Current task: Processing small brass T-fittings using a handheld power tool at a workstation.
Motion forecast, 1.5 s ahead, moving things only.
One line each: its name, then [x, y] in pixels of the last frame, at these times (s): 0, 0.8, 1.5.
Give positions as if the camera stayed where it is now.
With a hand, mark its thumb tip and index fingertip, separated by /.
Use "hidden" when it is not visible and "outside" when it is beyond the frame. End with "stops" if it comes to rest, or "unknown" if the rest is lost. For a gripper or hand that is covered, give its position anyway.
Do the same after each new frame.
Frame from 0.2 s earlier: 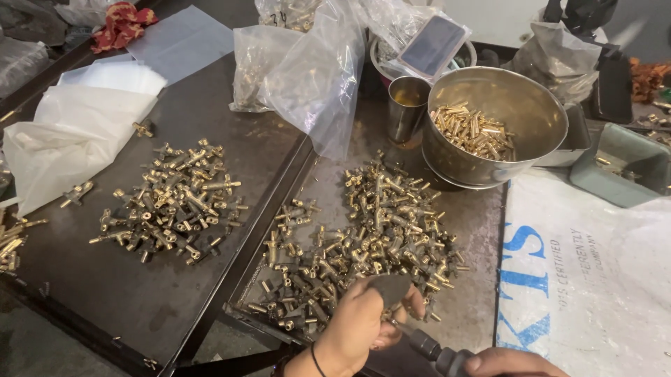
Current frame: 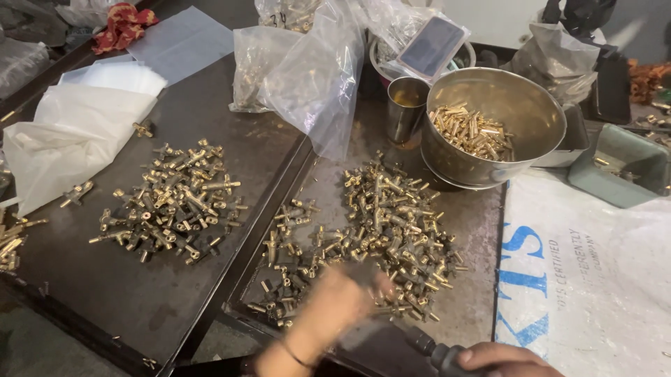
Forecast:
brass T-fitting: [368, 288] [295, 211] [383, 312]
left hand: [356, 278]/[367, 279] [301, 238]/[305, 192] [384, 272]/[402, 309]
right hand: [514, 376]/[499, 371] outside outside/[498, 359]

